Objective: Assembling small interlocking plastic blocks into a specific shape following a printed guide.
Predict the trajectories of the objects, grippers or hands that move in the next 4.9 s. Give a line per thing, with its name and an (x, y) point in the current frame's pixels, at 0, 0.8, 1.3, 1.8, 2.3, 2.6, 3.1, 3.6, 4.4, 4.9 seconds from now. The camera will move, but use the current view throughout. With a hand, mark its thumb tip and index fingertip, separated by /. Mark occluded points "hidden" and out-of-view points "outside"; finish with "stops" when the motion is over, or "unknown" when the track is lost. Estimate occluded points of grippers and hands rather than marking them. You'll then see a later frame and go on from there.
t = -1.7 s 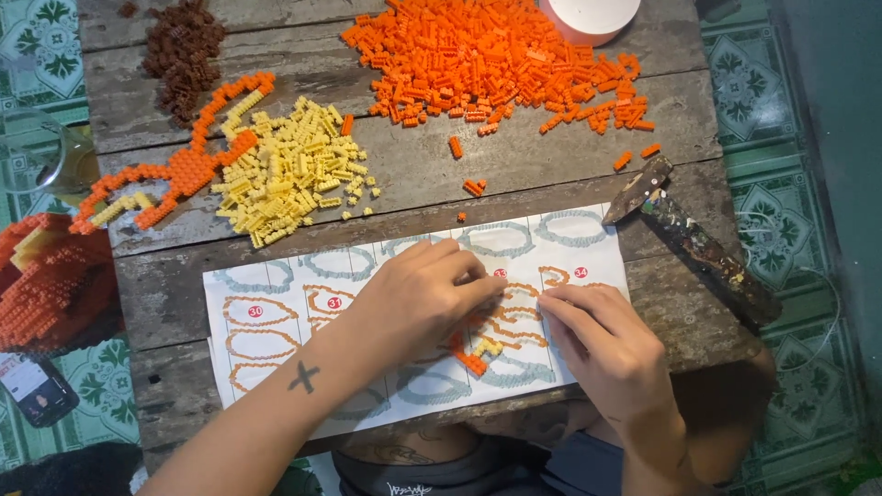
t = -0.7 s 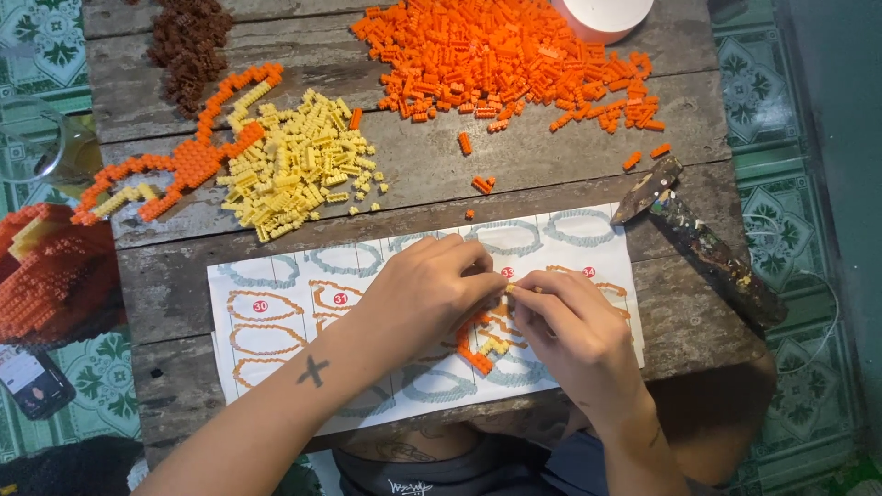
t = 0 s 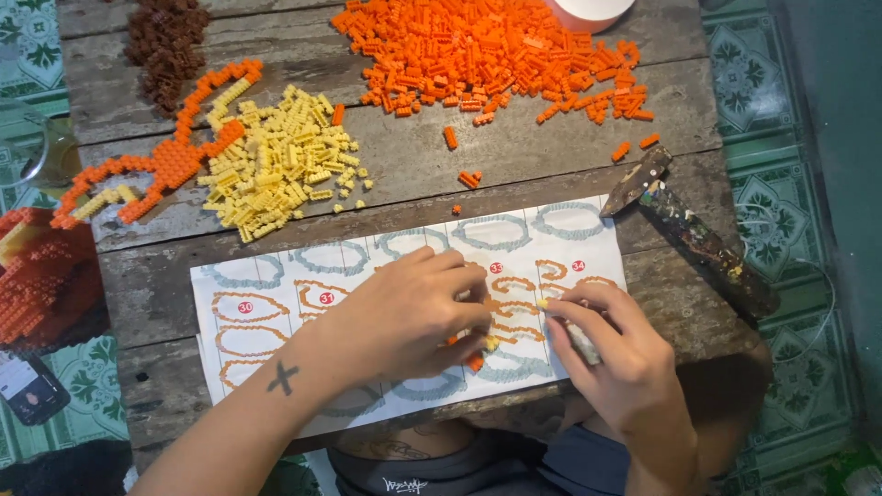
small orange and yellow block assembly: (474, 347) (486, 329) (486, 331) (475, 332) (481, 325) (485, 323) (506, 332) stops
yellow block: (543, 303) (509, 311) (504, 313) (504, 319) (503, 326) (504, 325) hidden hidden hidden hidden
tiny orange block: (456, 209) (456, 209) (456, 209) (456, 209) (479, 255) (493, 283) (518, 333) (514, 330) hidden hidden
orange block: (467, 179) (467, 179) (467, 179) (467, 179) (467, 179) (467, 179) (467, 179) (467, 179) (467, 179) (500, 204)
left hand: (488, 335)/(468, 330) (493, 326)/(479, 312) (494, 327)/(480, 314) (485, 333)/(474, 315) (476, 330)/(482, 310) (488, 331)/(485, 309) (507, 333)/(488, 325) (506, 332)/(490, 326) (509, 336)/(494, 327) (505, 336)/(477, 330)
right hand: (552, 321)/(551, 307) (525, 323)/(522, 315) (516, 323)/(512, 318) (514, 270)/(504, 254) (518, 245)/(521, 251) (550, 323)/(553, 316) (521, 341)/(526, 344) (519, 337)/(524, 341) (518, 254)/(525, 252) (491, 204)/(490, 201)

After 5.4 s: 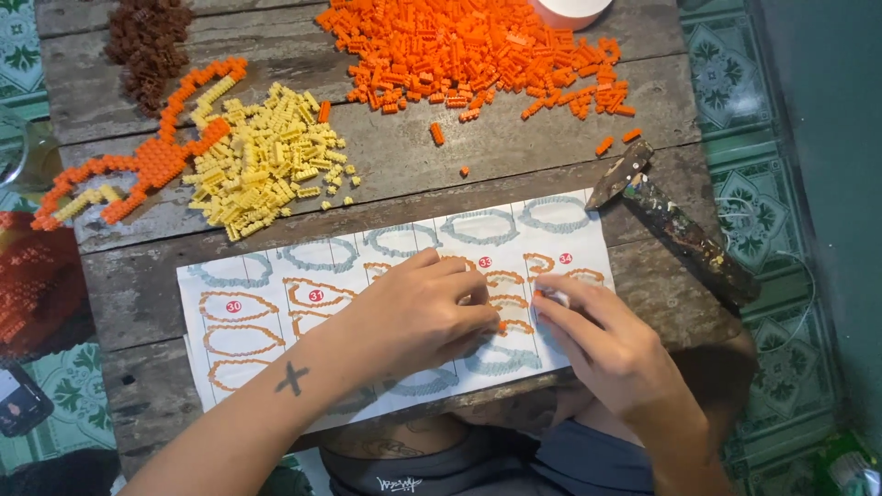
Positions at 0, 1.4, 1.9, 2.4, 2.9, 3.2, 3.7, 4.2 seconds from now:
tiny orange block: (464, 171) (464, 171) (479, 220) (494, 270) (510, 322) hidden hidden hidden
right hand: (543, 324)/(535, 304) (507, 275)/(501, 264) (505, 214)/(501, 216) (554, 321)/(543, 305) (515, 332)/(517, 329) stops

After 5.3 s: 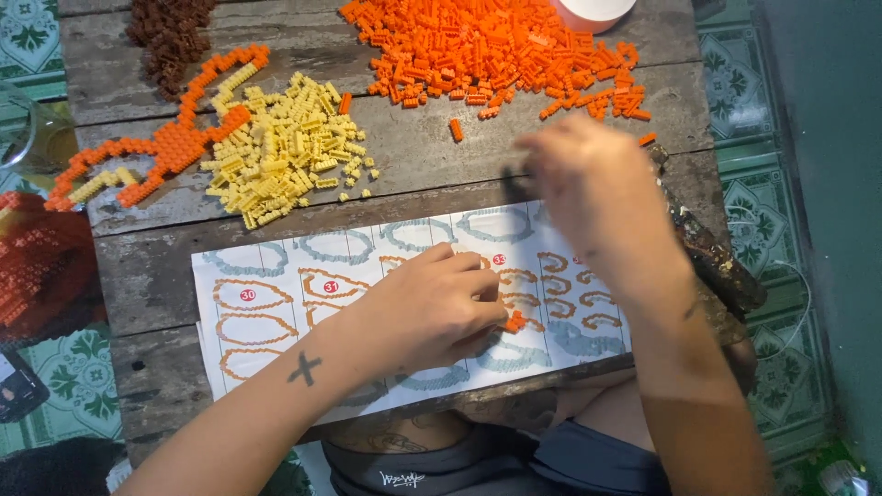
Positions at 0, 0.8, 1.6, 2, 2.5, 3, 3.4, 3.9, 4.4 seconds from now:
small orange and yellow block assembly: (513, 322) (515, 323) (501, 285) (524, 283) (524, 289) (523, 289) (523, 290) (526, 286) (509, 323)
left hand: (493, 330)/(481, 321) (485, 327)/(485, 322) (514, 327)/(480, 323) (511, 342)/(493, 330) (515, 336)/(507, 326) (514, 335)/(505, 325) (511, 341)/(504, 325) (514, 331)/(501, 319) (516, 338)/(489, 312)
right hand: (527, 159)/(515, 145) (627, 152)/(626, 165) (585, 323)/(570, 301) (570, 339)/(550, 317) (532, 353)/(520, 336) (529, 349)/(520, 338) (528, 355)/(521, 343) (520, 347)/(521, 338) (529, 357)/(528, 340)

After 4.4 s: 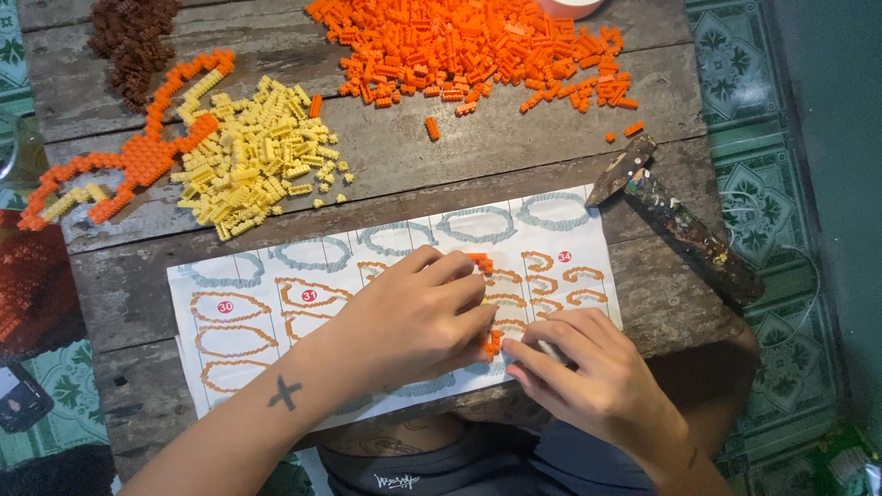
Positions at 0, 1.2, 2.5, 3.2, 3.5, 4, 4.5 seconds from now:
left hand: (499, 343)/(469, 317) (496, 328)/(470, 315) stops
right hand: (511, 362)/(510, 346) (648, 105)/(644, 92) (603, 99)/(602, 89) (601, 269)/(586, 260) (572, 327)/(555, 313) (543, 328)/(532, 314) (506, 322)/(502, 317)

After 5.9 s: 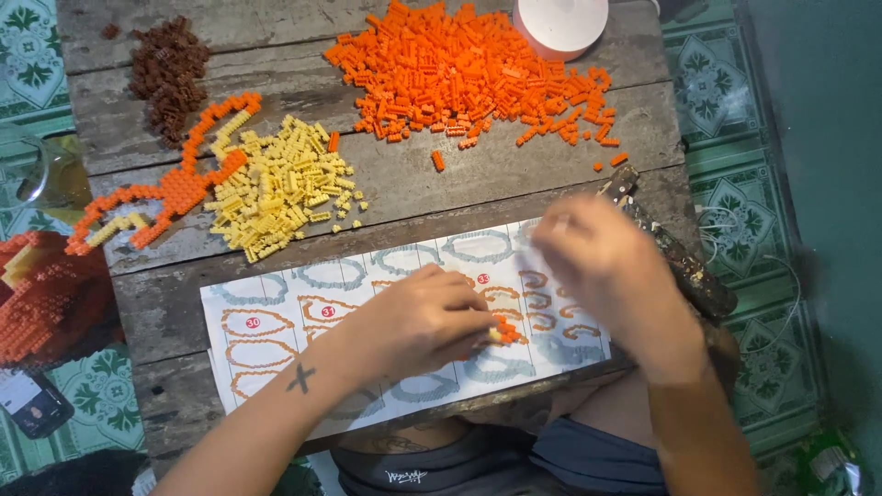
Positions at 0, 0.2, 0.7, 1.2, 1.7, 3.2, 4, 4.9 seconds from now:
small orange and yellow block assembly: (498, 335) (472, 332) stops
long orange block: hidden hidden hidden (466, 246) hidden (473, 268) (492, 310) (490, 308)
left hand: (494, 341)/(485, 328) (461, 281)/(469, 277) (453, 249)/(457, 245) (461, 261)/(470, 241) (464, 264)/(464, 259) (460, 269)/(458, 263) (482, 305)/(467, 299) (482, 306)/(466, 300)
right hand: (539, 249)/(542, 237) (536, 138)/(530, 130) (483, 143)/(474, 144) (474, 254)/(465, 243) (517, 263)/(506, 262) (529, 274)/(514, 266) (502, 337)/(507, 315) (502, 329)/(501, 312)

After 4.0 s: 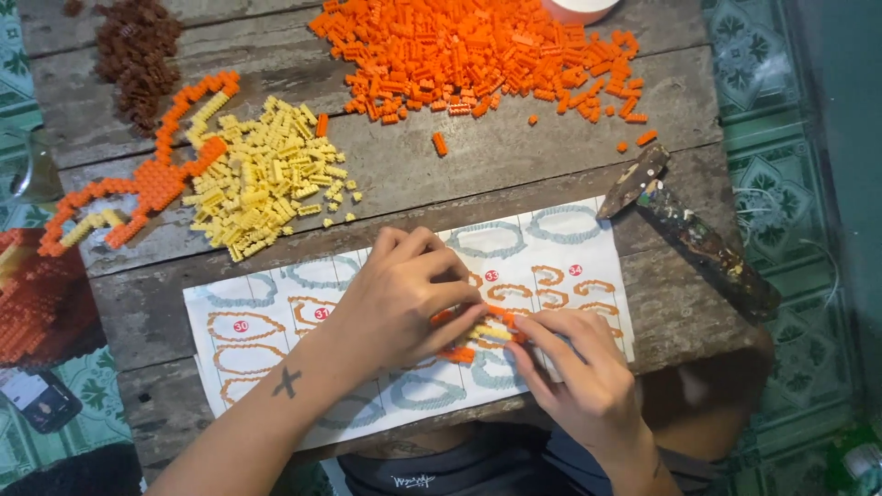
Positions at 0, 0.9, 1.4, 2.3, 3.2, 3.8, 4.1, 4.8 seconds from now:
left hand: (490, 309)/(472, 303) (490, 310)/(472, 303) (490, 309)/(471, 306) (478, 313)/(468, 307) (488, 301)/(493, 286) (476, 313)/(469, 308) (473, 318)/(470, 312) (472, 315)/(470, 316)
right hand: (512, 343)/(518, 321) (512, 335)/(511, 317) (510, 334)/(509, 317) (543, 233)/(545, 208) (499, 297)/(499, 293) (541, 323)/(538, 315) (529, 335)/(525, 325) (510, 339)/(508, 328)

